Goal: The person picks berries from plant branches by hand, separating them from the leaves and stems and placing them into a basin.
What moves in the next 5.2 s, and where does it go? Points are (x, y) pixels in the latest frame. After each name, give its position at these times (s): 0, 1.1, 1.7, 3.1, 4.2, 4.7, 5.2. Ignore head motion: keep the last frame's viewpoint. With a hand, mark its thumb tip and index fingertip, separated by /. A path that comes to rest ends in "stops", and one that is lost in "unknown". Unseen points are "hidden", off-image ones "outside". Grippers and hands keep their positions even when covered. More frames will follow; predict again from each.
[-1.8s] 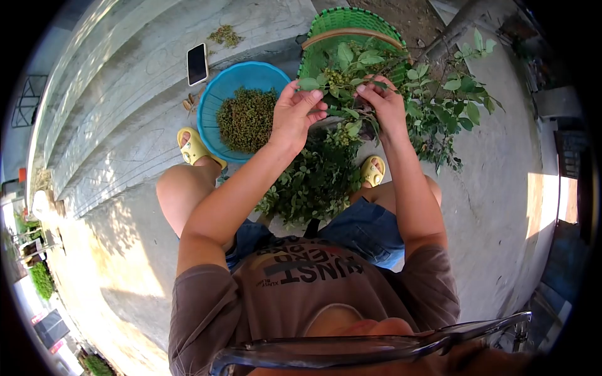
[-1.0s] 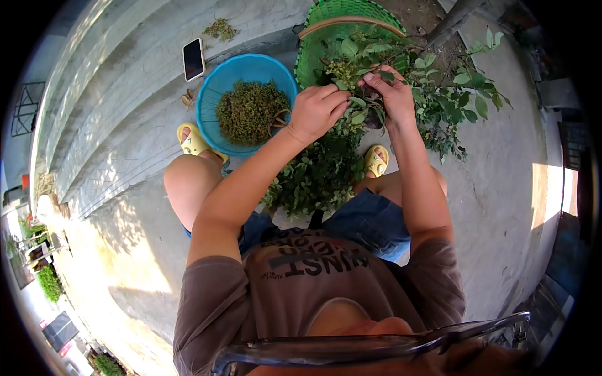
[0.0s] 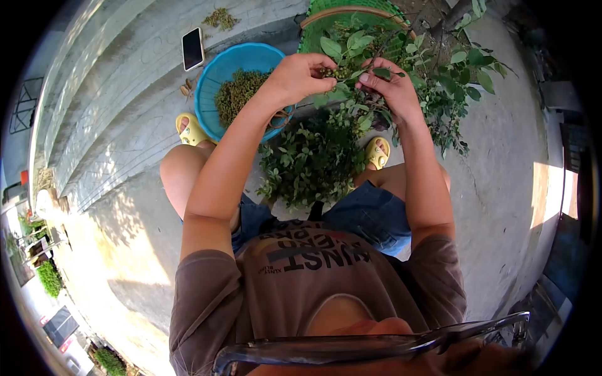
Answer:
leafy berry branch: (400, 64) (397, 62) (397, 64) (425, 74) (424, 70) (416, 66) (419, 66)
left hand: (333, 82)/(332, 68) (328, 72)/(328, 72) (316, 70)/(323, 64) (360, 97)/(362, 85) (357, 93)/(365, 83) (369, 97)/(371, 80) (364, 95)/(367, 86)
right hand: (364, 75)/(366, 67) (356, 79)/(362, 71) (382, 69)/(382, 60) (387, 80)/(388, 70) (386, 66)/(383, 56) stops

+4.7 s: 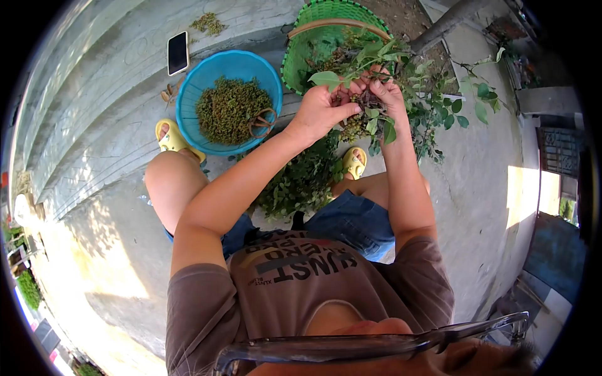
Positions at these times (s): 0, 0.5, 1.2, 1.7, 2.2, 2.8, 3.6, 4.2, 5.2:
leafy berry branch: (404, 80) (407, 80) (405, 88) (404, 88) (393, 92) (404, 75) (411, 75) (382, 64) (375, 73)
green berry cluster: (352, 128) (349, 128) (346, 128) (344, 127) (350, 116) (358, 104) (366, 101) (337, 93) (331, 98)
left hand: (358, 108)/(361, 92) (354, 106)/(356, 97) (341, 98)/(339, 97) (348, 99)/(347, 99) (333, 98)/(325, 97) (322, 85)/(328, 87) (282, 99)/(278, 86) (329, 96)/(327, 90) (323, 100)/(325, 90)
right hand: (375, 82)/(371, 71) (378, 83)/(371, 71) (361, 82)/(364, 74) (367, 82)/(368, 75) (347, 84)/(351, 76) (378, 62)/(378, 65) (386, 63)/(378, 64) (358, 61)/(345, 58) (370, 85)/(362, 76)

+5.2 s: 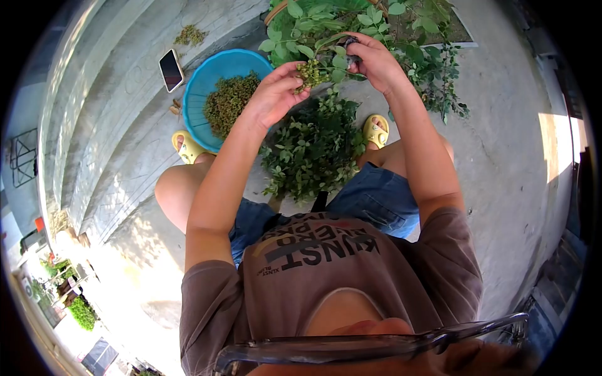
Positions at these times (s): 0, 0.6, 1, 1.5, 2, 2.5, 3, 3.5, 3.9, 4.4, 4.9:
leafy berry branch: (348, 33) (333, 41) (325, 48) (309, 58) (304, 63) (302, 65) (301, 65) (299, 66) (300, 65) (303, 52) (303, 54)
green berry cluster: (309, 73) (298, 88) (297, 98) (291, 115) (290, 118) (292, 116) (292, 117) (292, 118) (291, 118) (285, 114) (286, 113)
left hand: (301, 78)/(301, 66) (304, 87)/(299, 80) (297, 99)/(299, 91) (289, 103)/(292, 103) (285, 114)/(289, 110) (287, 110)/(288, 107) (289, 111)/(290, 109) (287, 112)/(288, 107) (285, 111)/(288, 104) (278, 107)/(278, 104) (285, 112)/(287, 108)
right hand: (346, 47)/(336, 41) (329, 58)/(321, 59) (321, 65)/(313, 64) (302, 87)/(298, 85) (303, 82)/(296, 80) (303, 83)/(295, 83) (300, 85)/(294, 86) (303, 97)/(291, 87) (303, 101)/(290, 94) (298, 95)/(287, 93) (299, 91)/(286, 90)

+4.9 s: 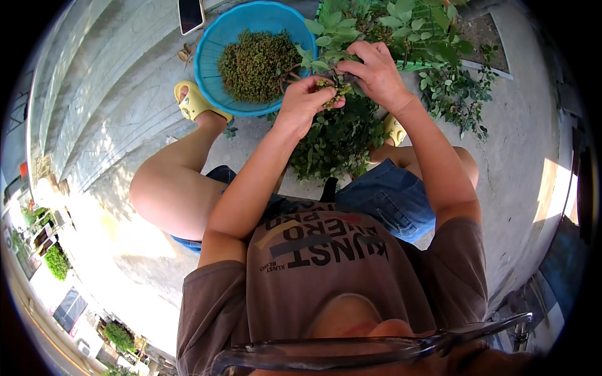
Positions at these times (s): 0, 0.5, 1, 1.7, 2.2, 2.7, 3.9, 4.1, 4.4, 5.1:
leafy berry branch: (374, 34) (367, 34) (364, 37) (377, 39) (390, 32) (390, 16) (388, 2) outside outside (379, 6)
green berry cluster: (333, 92) (322, 92) (326, 109) hidden hidden hidden hidden hidden hidden hidden
left hand: (332, 90)/(335, 86) (319, 85)/(320, 84) (318, 108)/(331, 95) (255, 87)/(264, 89) (334, 25)/(336, 19) (388, 51)/(390, 45) (432, 48)/(424, 31) (432, 50)/(424, 30) (428, 34)/(422, 12) (400, 72)/(398, 50)
right hand: (355, 72)/(343, 67) (349, 71)/(339, 67) (364, 79)/(346, 67) (380, 98)/(374, 81) (390, 94)/(384, 75) (422, 43)/(422, 34) (445, 43)/(442, 35) (453, 47)/(451, 38) (498, 62)/(499, 48) (462, 56)/(448, 32)

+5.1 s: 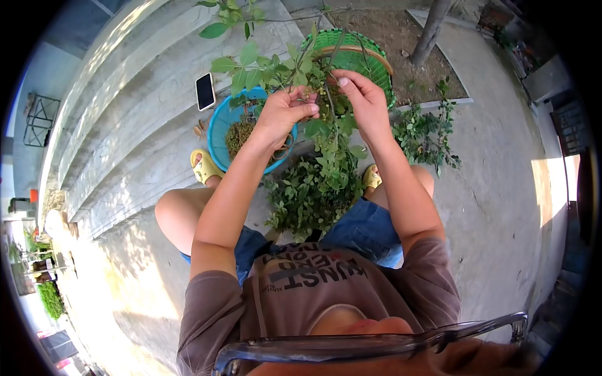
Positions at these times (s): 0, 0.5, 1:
leafy berry branch: (296, 75) (307, 90) (304, 91)
left hand: (316, 106)/(315, 95) (325, 115)/(320, 102) (334, 111)/(319, 94)
right hand: (341, 81)/(335, 73) (335, 83)/(333, 89) (328, 84)/(326, 91)

